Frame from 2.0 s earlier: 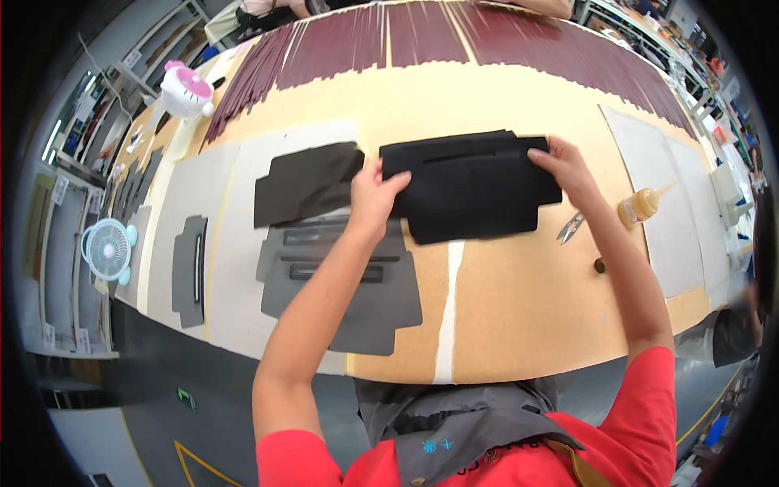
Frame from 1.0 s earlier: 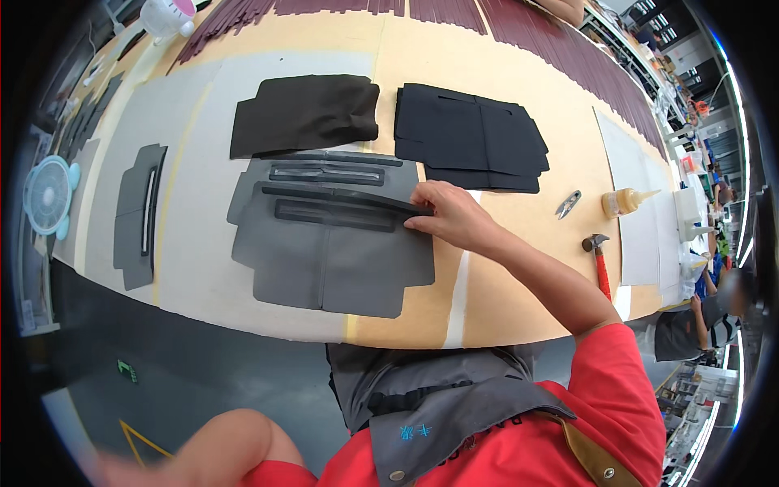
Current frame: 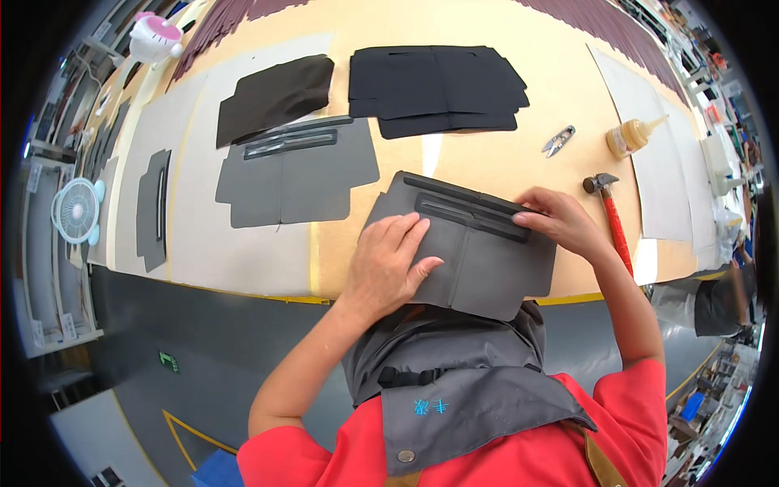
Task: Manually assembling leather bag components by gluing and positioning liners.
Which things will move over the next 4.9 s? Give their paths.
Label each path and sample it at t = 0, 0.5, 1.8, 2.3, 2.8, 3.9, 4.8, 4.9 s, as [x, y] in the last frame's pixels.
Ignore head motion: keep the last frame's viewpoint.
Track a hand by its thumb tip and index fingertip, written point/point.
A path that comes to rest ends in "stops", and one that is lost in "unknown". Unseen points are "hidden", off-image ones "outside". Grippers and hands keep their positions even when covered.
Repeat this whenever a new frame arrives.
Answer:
left hand: [433, 261]/[424, 222] [433, 249]/[425, 210] [426, 256]/[418, 213] [426, 226]/[416, 184] [445, 224]/[435, 187] [470, 234]/[461, 200] [480, 243]/[473, 208] [478, 242]/[472, 207]
right hand: [512, 220]/[517, 209] [446, 201]/[447, 196] [436, 219]/[418, 197] [458, 202]/[445, 189] [468, 208]/[450, 187] [487, 219]/[477, 201] [498, 231]/[487, 214] [497, 232]/[484, 216]

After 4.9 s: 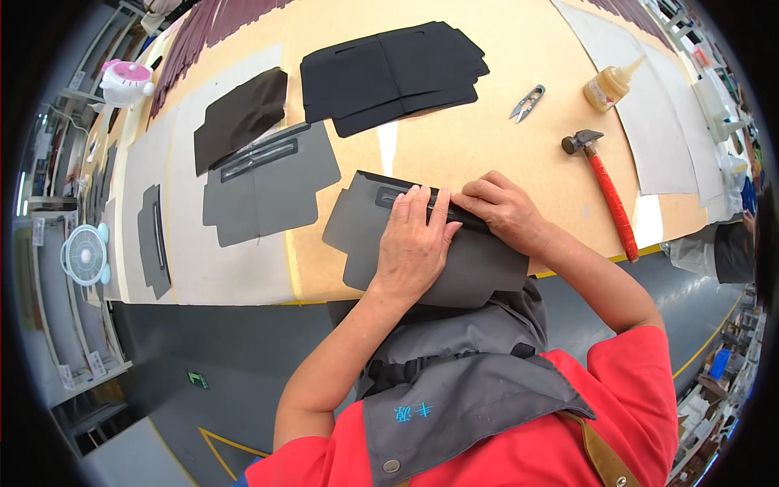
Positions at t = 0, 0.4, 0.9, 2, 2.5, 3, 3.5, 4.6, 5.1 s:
grey leather panel with slot: [428, 241] [427, 242] [425, 242] [425, 244] [437, 241] [459, 227] [450, 209] [458, 222] [455, 216]
metal thread snips: [527, 103] [527, 103] [527, 103] [527, 103] [527, 103] [536, 69] [460, 150] [457, 171] [452, 227]
left hand: [454, 225]/[441, 190] [463, 231]/[448, 193] [475, 236]/[463, 198] [493, 251]/[490, 217] [412, 198]/[406, 177] [414, 214]/[414, 207] [418, 200]/[418, 196] [417, 213]/[424, 214] [417, 213]/[423, 215]
right hand: [475, 210]/[457, 197] [482, 213]/[463, 199] [492, 219]/[475, 207] [519, 237]/[506, 223] [536, 105]/[525, 90] [533, 97]/[524, 85] [470, 151]/[449, 163] [461, 179]/[447, 170] [464, 236]/[460, 207]

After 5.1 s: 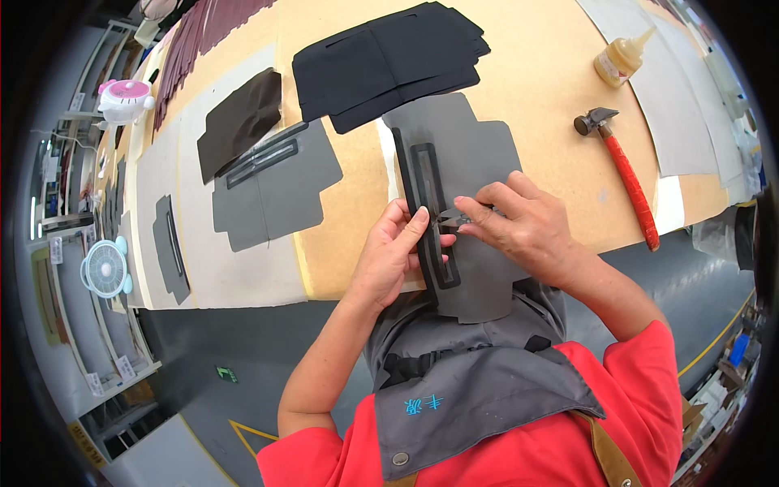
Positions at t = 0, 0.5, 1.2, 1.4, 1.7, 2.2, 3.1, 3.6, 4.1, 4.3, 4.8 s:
grey leather panel with slot: [463, 208] [464, 208] [459, 199] [470, 201] [478, 194] [476, 195] [468, 187] [467, 181] stops
metal thread snips: [460, 219] [457, 221] [481, 202] [496, 168] [502, 151] [490, 165] [487, 176] [463, 204] stops
left hand: [422, 207]/[430, 208] [428, 209]/[434, 209] [425, 202]/[433, 206] [435, 204]/[445, 212] [422, 217]/[430, 225] [427, 192]/[433, 198] [413, 190]/[421, 195] [418, 195]/[429, 193] [425, 198]/[434, 196] stops
right hand: [472, 229]/[465, 200] [473, 228]/[470, 211] [488, 217]/[494, 194] [467, 163]/[481, 184] [481, 143]/[491, 179] [466, 167]/[485, 192] [478, 177]/[466, 164] [472, 198]/[469, 207] [467, 198]/[463, 206] stops

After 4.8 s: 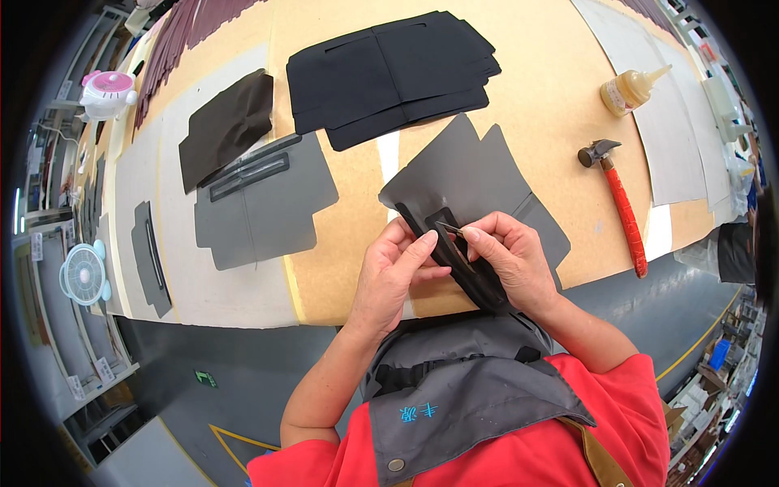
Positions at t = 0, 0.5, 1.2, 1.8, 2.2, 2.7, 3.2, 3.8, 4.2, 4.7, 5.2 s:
grey leather panel with slot: [476, 211] [476, 212] [462, 215] [469, 223] [479, 224] [469, 225] [465, 224] stops
metal thread snips: [458, 230] [457, 231] [472, 237] [464, 279] [467, 284] [461, 284] stops
left hand: [430, 232]/[437, 224] [431, 234]/[438, 225] [410, 249]/[412, 243] [422, 264]/[427, 255] [429, 272]/[432, 262] [431, 279]/[429, 268] [431, 282]/[431, 269] [433, 285]/[435, 276] [433, 285]/[435, 275] [435, 288]/[435, 275] [435, 288]/[431, 270]
right hand: [470, 231]/[463, 237] [469, 231]/[464, 237] [470, 246]/[465, 228] [480, 287]/[470, 282] [485, 288]/[474, 286] [477, 286]/[470, 292] stops

